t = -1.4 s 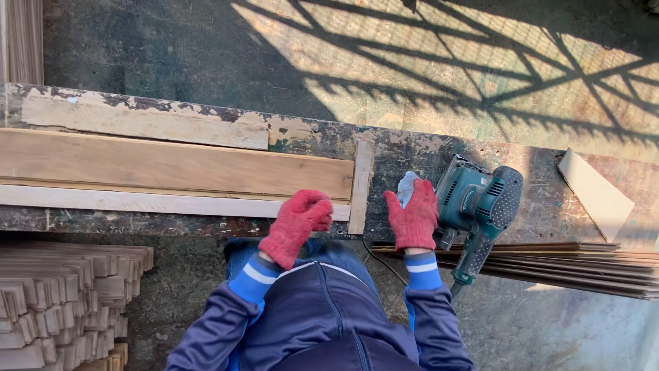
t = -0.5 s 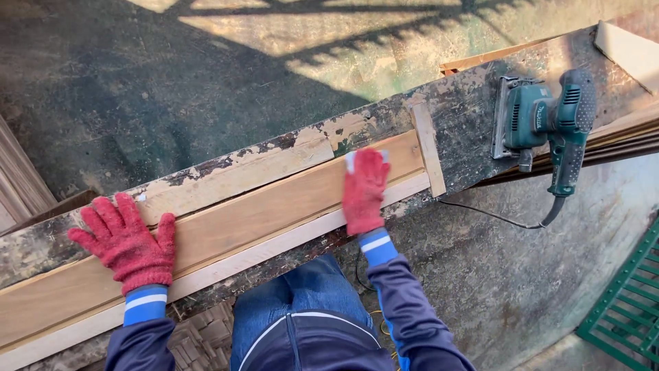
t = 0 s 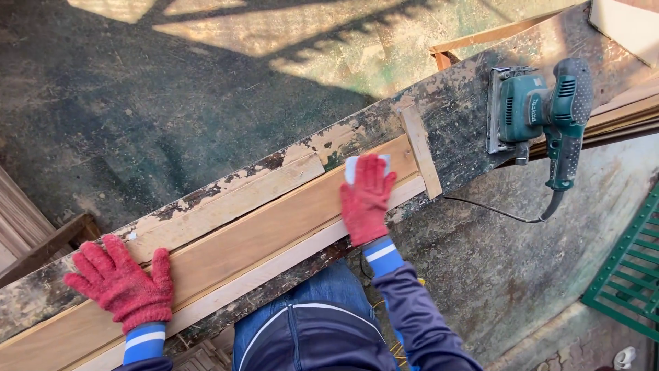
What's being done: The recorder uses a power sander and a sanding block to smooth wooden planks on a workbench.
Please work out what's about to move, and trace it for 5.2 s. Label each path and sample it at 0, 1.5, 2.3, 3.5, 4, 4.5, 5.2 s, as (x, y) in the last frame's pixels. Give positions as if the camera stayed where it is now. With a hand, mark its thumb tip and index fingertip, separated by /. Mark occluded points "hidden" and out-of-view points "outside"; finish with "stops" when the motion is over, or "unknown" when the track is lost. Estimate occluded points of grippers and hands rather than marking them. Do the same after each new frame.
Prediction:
folded pale blue sandpaper: (366, 169) (318, 208) (330, 188) (375, 163) (339, 178) (302, 236) (349, 212)
right hand: (342, 184)/(365, 157) (313, 223)/(308, 205) (326, 201)/(322, 184) (371, 177)/(369, 158) (330, 189)/(330, 172) (299, 255)/(289, 235) (346, 225)/(340, 210)

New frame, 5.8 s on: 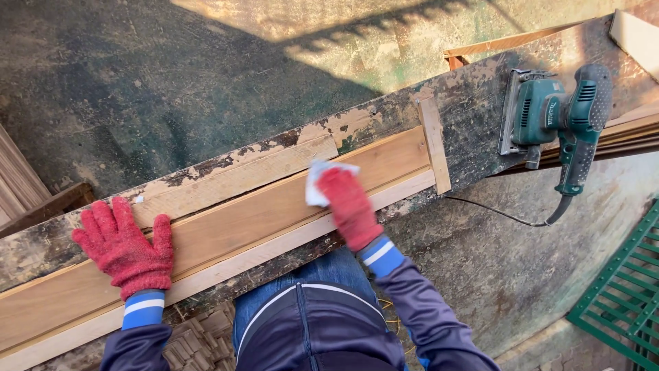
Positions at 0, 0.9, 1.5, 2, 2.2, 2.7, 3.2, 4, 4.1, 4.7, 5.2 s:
folded pale blue sandpaper: (329, 182) (312, 191) (359, 158) (379, 175) (320, 197) (275, 204) (334, 184) (280, 194) (175, 248) (161, 274) (200, 234)
left hand: (164, 217)/(118, 200) (163, 217)/(118, 202) (162, 217)/(115, 201) (160, 218)/(113, 201) (160, 216)/(113, 200) (161, 215)/(113, 200) (49, 263)/outside (52, 267)/(2, 263) (54, 266)/(5, 262) (45, 265)/(2, 262) (47, 268)/(4, 264)
right hand: (333, 194)/(317, 176) (313, 205)/(298, 185) (355, 174)/(350, 153) (383, 193)/(370, 172) (317, 213)/(309, 192) (278, 225)/(259, 204) (337, 208)/(321, 188) (273, 207)/(281, 187) (178, 268)/(156, 250) (152, 285)/(143, 273) (189, 250)/(185, 235)

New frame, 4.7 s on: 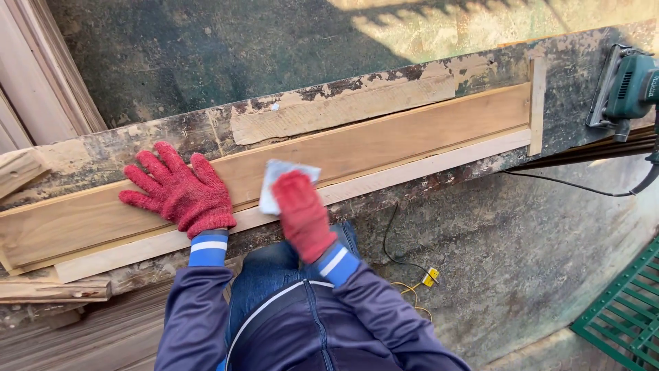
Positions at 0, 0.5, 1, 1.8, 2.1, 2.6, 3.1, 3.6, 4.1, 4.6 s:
folded pale blue sandpaper: (287, 187) (326, 154) (348, 134) (312, 160) (468, 118) (513, 101) (530, 91) (488, 122) (422, 138) (419, 130)
left hand: (198, 154)/(160, 145) (199, 157)/(160, 148) (199, 156)/(158, 146) (203, 162)/(164, 151) (204, 164)/(160, 153) (302, 135)/(255, 121) (303, 136)/(256, 123) (303, 135)/(256, 124) (301, 133)/(255, 122) (300, 130)/(254, 119)
right hand: (277, 196)/(272, 183) (311, 170)/(314, 152) (339, 146)/(337, 130) (316, 181)/(302, 160) (456, 123)/(458, 115) (495, 116)/(503, 100) (519, 111)/(521, 94) (495, 111)/(499, 108) (418, 129)/(431, 114) (412, 126)/(425, 115)

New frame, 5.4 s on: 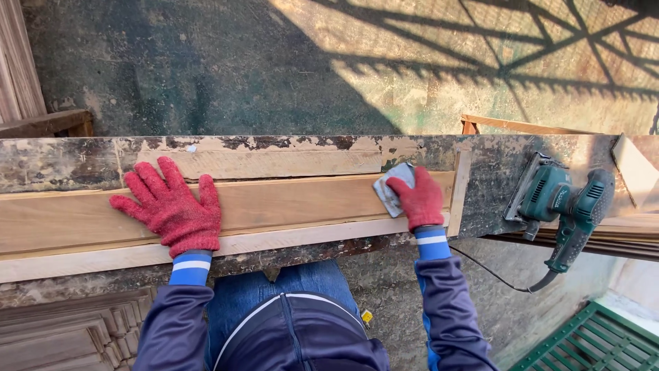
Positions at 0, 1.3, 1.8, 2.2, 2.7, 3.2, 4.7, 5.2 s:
folded pale blue sandpaper: (395, 189) (355, 213) (301, 256) (312, 263) (324, 255) (320, 282) (334, 197) (322, 192)
left hand: (207, 177)/(161, 158) (205, 186)/(149, 166) (294, 252)/(289, 231) (304, 260)/(300, 238) (313, 257)/(310, 240) (329, 279)/(320, 272) (170, 193)/(126, 161) (174, 192)/(131, 160)
right hand: (391, 179)/(409, 180) (350, 203)/(371, 205) (346, 315)/(352, 252) (322, 286)/(330, 279) (348, 262)/(342, 248) (342, 287)/(339, 292) (313, 210)/(333, 188) (304, 205)/(319, 184)

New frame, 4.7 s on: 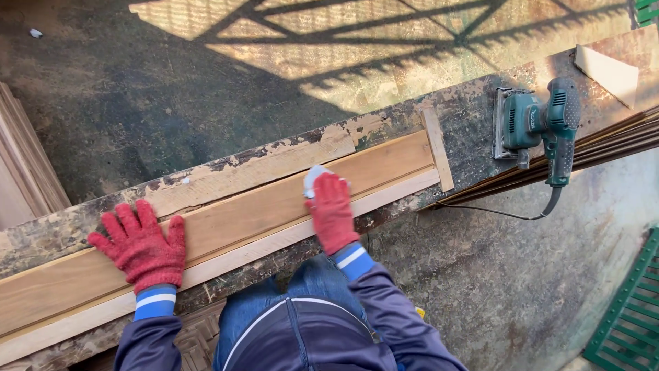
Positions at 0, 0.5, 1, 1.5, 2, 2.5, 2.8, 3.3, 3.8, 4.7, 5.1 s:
folded pale blue sandpaper: (322, 183) (311, 183) (361, 159) (315, 178) (310, 182) (325, 187) (284, 201) (306, 178) (317, 170) (243, 215) (232, 217)
right hand: (308, 201)/(318, 175) (299, 200)/(306, 177) (355, 170)/(362, 154) (305, 194)/(310, 173) (315, 194)/(302, 176) (325, 199)/(316, 188) (273, 219)/(277, 198) (289, 191)/(298, 176) (306, 181)/(317, 166) (254, 235)/(233, 211) (243, 237)/(229, 227)

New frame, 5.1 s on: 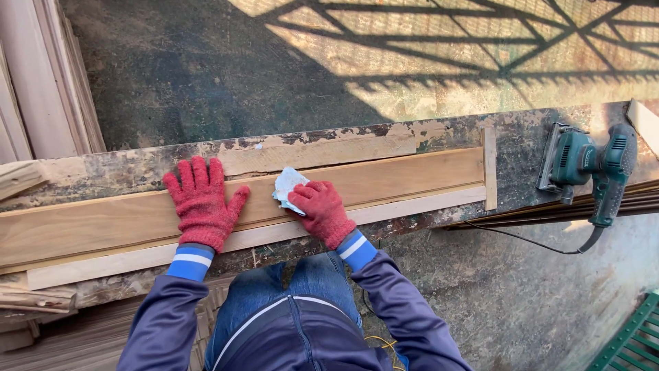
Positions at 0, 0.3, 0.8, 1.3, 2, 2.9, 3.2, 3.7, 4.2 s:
folded pale blue sandpaper: (290, 190) (296, 188) (259, 205) (268, 197) (413, 170) (365, 197) (292, 210) (333, 187) (423, 173)
left hand: (248, 189)/(215, 161) (247, 193)/(221, 164) (242, 196)/(221, 165) (231, 191)/(220, 167) (225, 190)/(209, 163) (225, 190)/(210, 163) (227, 191)/(213, 163) stops
right hand: (296, 211)/(286, 198) (301, 207)/(287, 189) (265, 217)/(253, 203) (258, 211)/(260, 199) (403, 181)/(406, 170) (358, 207)/(358, 196) (287, 225)/(284, 209) (323, 195)/(323, 187) (409, 178)/(414, 172)

